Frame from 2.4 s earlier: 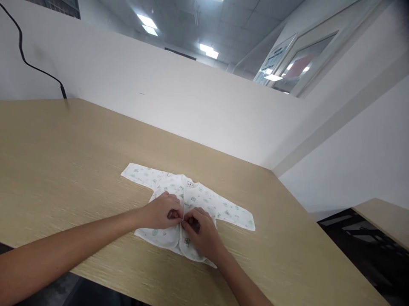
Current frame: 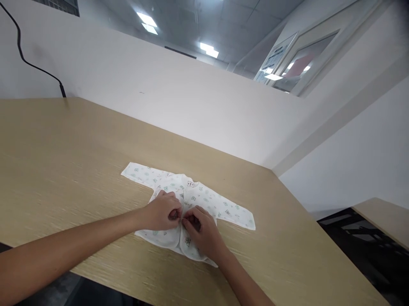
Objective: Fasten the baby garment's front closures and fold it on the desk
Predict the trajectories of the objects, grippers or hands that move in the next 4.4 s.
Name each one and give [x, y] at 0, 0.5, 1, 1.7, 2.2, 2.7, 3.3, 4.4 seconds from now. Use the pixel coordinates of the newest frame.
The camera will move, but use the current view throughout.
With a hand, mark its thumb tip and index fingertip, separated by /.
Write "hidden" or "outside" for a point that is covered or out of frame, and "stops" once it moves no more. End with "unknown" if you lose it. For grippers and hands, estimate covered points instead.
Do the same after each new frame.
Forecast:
right hand: [186, 220]/[185, 222] [187, 219]/[186, 222] [189, 221]/[186, 220] [188, 224]/[183, 219] [190, 225]/[184, 222] stops

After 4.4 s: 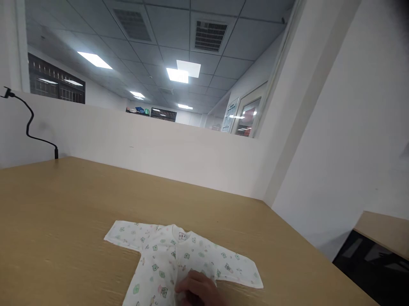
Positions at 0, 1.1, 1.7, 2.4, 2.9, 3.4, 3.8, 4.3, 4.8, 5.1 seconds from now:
white patterned baby shirt: [176, 276] [172, 279] [181, 282] [187, 231] [182, 227] [180, 246] [181, 245] [182, 249] stops

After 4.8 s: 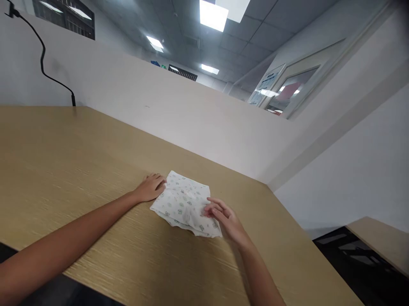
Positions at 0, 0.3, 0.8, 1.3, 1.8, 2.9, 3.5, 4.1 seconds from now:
white patterned baby shirt: [187, 203] [186, 203] [187, 202] [186, 201] [186, 202] [185, 213] [187, 216] [185, 231]
left hand: [165, 186]/[166, 184] [165, 187]/[167, 184] [169, 193]/[173, 187] [169, 194]/[173, 188] [169, 195]/[174, 189] [173, 188]/[173, 182] [175, 189]/[175, 188] [174, 191]/[172, 198]
right hand: [214, 208]/[209, 201] [209, 211]/[207, 213] [196, 223]/[196, 217] [192, 211]/[189, 208] [203, 214]/[199, 216] [210, 205]/[209, 204] [215, 206]/[217, 196] [225, 209]/[219, 214]

